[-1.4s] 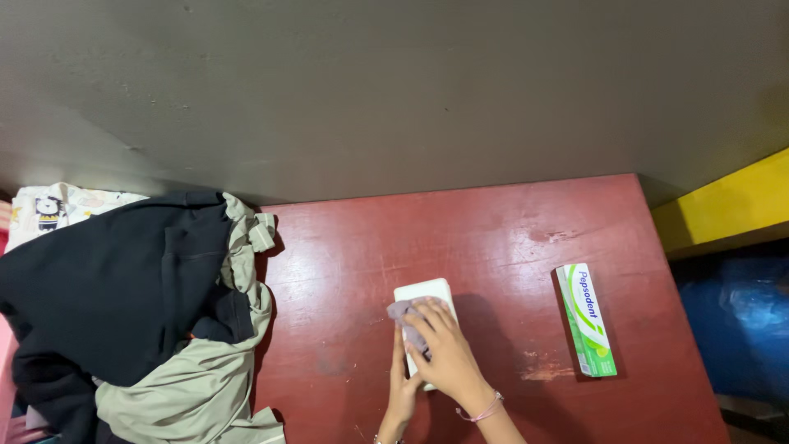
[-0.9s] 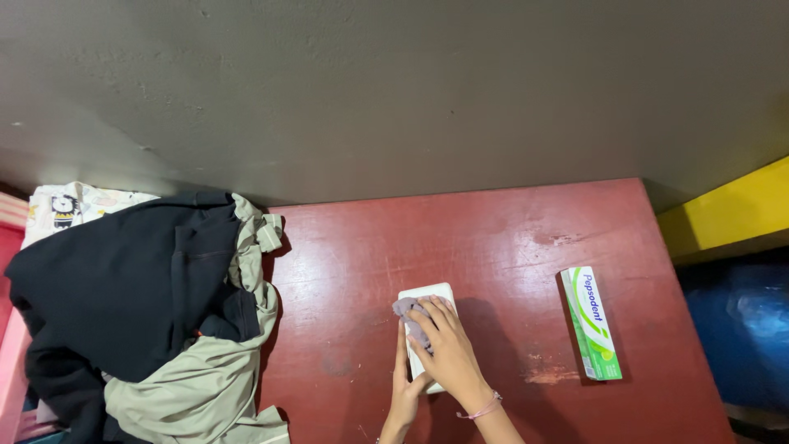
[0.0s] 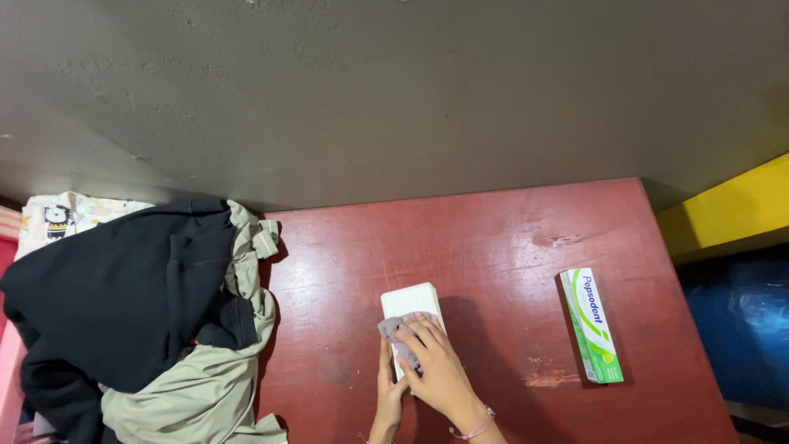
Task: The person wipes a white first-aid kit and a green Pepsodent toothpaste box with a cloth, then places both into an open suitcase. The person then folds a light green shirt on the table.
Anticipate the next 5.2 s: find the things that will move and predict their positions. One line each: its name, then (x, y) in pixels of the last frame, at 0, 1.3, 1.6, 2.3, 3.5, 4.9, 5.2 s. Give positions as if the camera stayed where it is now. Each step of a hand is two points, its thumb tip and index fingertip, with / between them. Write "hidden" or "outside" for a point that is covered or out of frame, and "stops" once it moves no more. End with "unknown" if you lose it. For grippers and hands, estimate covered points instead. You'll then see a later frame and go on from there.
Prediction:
white first-aid kit box: (414, 337) (430, 347) (424, 342) (428, 343) (440, 354) (437, 349) (432, 344)
small grey-purple cloth: (402, 338) (419, 324) (404, 335) (410, 333) (440, 311) (440, 327) (427, 330)
left hand: (413, 369)/(386, 332) (430, 385)/(405, 332) (418, 371)/(394, 337) (427, 373)/(400, 333) (442, 392)/(414, 333) (441, 386)/(408, 333) (430, 385)/(404, 332)
right hand: (404, 361)/(397, 333) (414, 345)/(414, 320) (403, 358)/(400, 331) (407, 352)/(406, 324) (432, 330)/(442, 303) (437, 346)/(435, 318) (422, 352)/(421, 325)

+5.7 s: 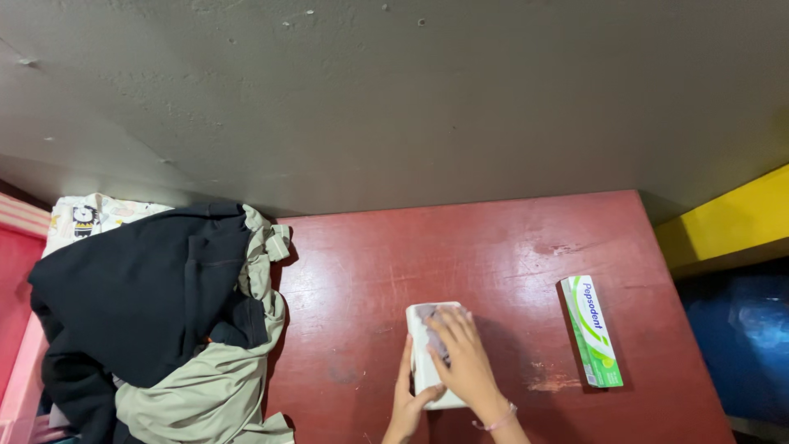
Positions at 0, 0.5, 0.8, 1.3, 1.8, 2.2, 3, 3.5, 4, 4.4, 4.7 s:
white first-aid kit box: (439, 355) (451, 360) (433, 352) (432, 353) (434, 355) (424, 350) (430, 349) (459, 342) (428, 346) (457, 352) (503, 370)
small grey-purple cloth: (435, 328) (450, 315) (435, 346) (435, 353) (462, 340) (454, 344) (466, 343) (503, 342) (489, 336) (480, 312) (480, 312)
left hand: (440, 389)/(410, 336) (451, 397)/(422, 342) (435, 387)/(407, 338) (433, 389)/(405, 337) (433, 384)/(401, 338) (428, 380)/(394, 336) (424, 377)/(396, 336) (431, 353)/(416, 320) (421, 365)/(407, 334) (431, 368)/(429, 338) (472, 379)/(463, 338)
right hand: (429, 346)/(427, 316) (442, 333)/(448, 302) (432, 372)/(431, 334) (430, 380)/(424, 348) (457, 343)/(462, 320) (439, 358)/(455, 322) (453, 345)/(456, 320) (486, 344)/(485, 323) (469, 338)/(495, 316) (497, 345)/(494, 319) (520, 372)/(532, 338)

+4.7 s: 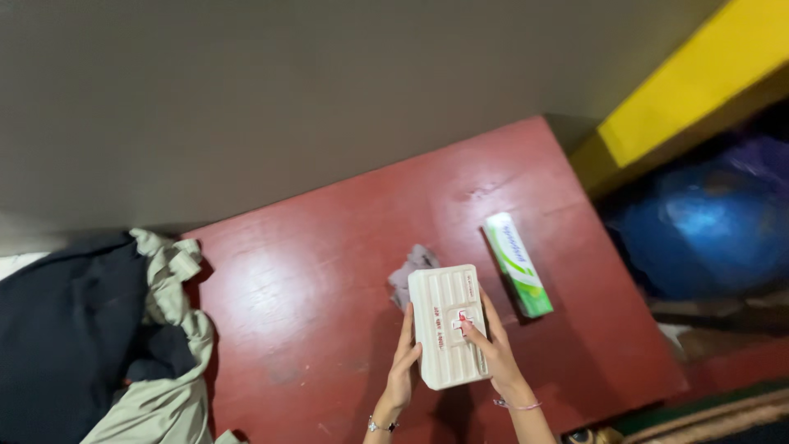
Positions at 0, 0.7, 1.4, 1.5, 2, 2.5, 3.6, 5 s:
white first-aid kit box: (450, 326) (591, 392) outside outside outside outside outside outside
left hand: (420, 343)/(410, 305) (550, 399)/(540, 349) outside/(620, 431) outside outside outside outside outside
right hand: (463, 324)/(473, 288) (591, 393)/(612, 367) outside outside outside outside outside outside

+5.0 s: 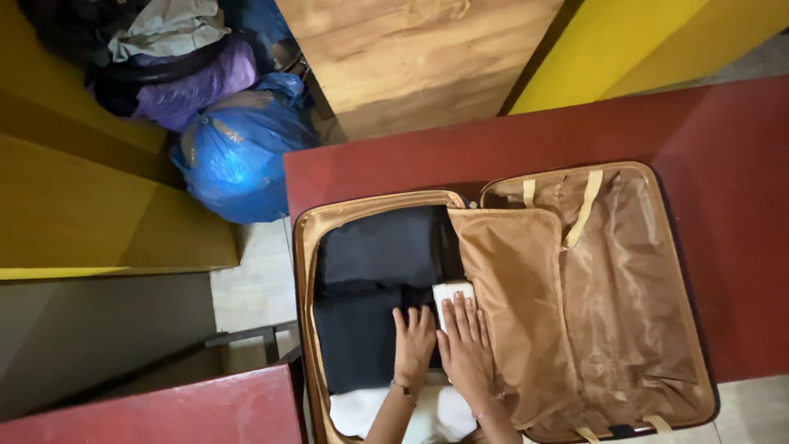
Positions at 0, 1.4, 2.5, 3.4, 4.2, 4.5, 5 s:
white first-aid kit box: (457, 326) (473, 348) (473, 348) (473, 348) (473, 348) hidden hidden
left hand: (428, 335)/(427, 313) (418, 396)/(411, 361) (409, 438)/(411, 427) (362, 442)/(350, 417) outside outside outside
right hand: (440, 332)/(448, 300) (428, 378)/(434, 342) (437, 418)/(435, 413) (418, 405)/(425, 397) outside/(253, 438) outside/(203, 439) (187, 438)/(160, 412)

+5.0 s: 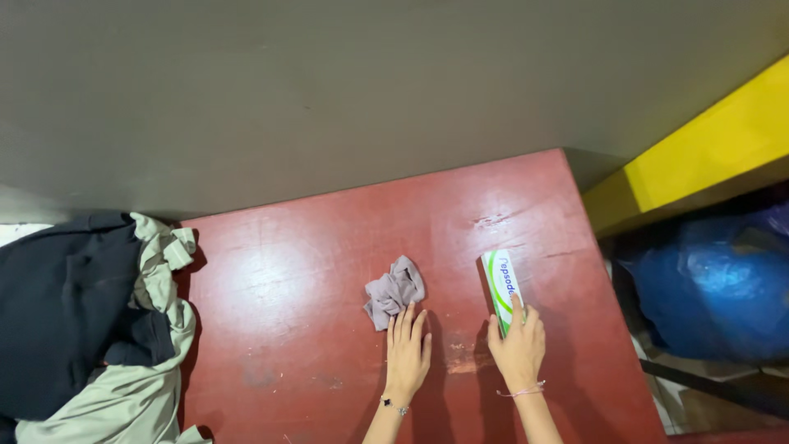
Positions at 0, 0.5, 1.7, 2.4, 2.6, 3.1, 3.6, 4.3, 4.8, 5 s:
small grey-purple cloth: (394, 292) (394, 292) (360, 333) (356, 340) (341, 369) (324, 340) (319, 346) (345, 351) (373, 311) (368, 333)
green Pepsodent toothpaste box: (505, 300) (437, 327) (351, 374) (347, 362) (328, 358) (316, 347) (319, 348) (346, 342) (374, 342) (365, 336)
left hand: (427, 335)/(423, 310) (423, 334)/(408, 310) (349, 362)/(351, 338) (330, 347)/(353, 319) (312, 345)/(333, 315) (303, 337)/(314, 305) (318, 342)/(314, 308) (328, 332)/(341, 304) (352, 331)/(365, 303) (345, 328)/(359, 304)
right hand: (493, 318)/(516, 294) (428, 336)/(453, 301) (369, 349)/(361, 324) (356, 364)/(346, 342) (337, 388)/(333, 371) (319, 358)/(319, 342) (334, 360)/(322, 315) (341, 375)/(341, 336) (369, 335)/(367, 302) (370, 362)/(361, 332)

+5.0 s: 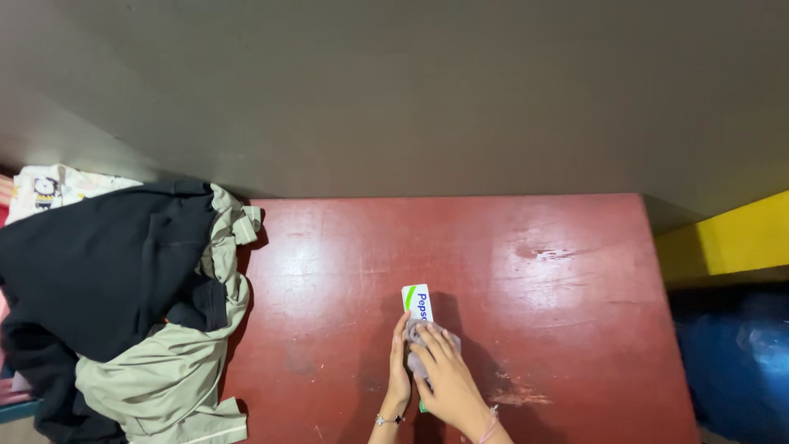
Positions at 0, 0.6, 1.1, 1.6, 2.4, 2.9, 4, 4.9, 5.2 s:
small grey-purple cloth: (424, 345) (422, 313) (423, 319) (410, 361) (412, 360) (413, 385) (418, 334) (408, 375) (423, 333)
green Pepsodent toothpaste box: (420, 348) (422, 345) (422, 345) (410, 345) (413, 352) (408, 347) (423, 363) (405, 361) (427, 369)
left hand: (395, 334)/(410, 313) (400, 334)/(411, 309) (392, 329)/(412, 305) (377, 331)/(396, 305) (380, 340)/(400, 313) (374, 334)/(396, 307) (393, 348)/(410, 321) (378, 348)/(391, 322) (403, 353)/(413, 328)
right hand: (419, 375)/(414, 342) (416, 331)/(419, 301) (417, 335)/(419, 300) (406, 389)/(401, 348) (404, 375)/(406, 339) (404, 406)/(406, 368) (413, 351)/(417, 319) (398, 395)/(400, 362) (415, 348)/(421, 316)

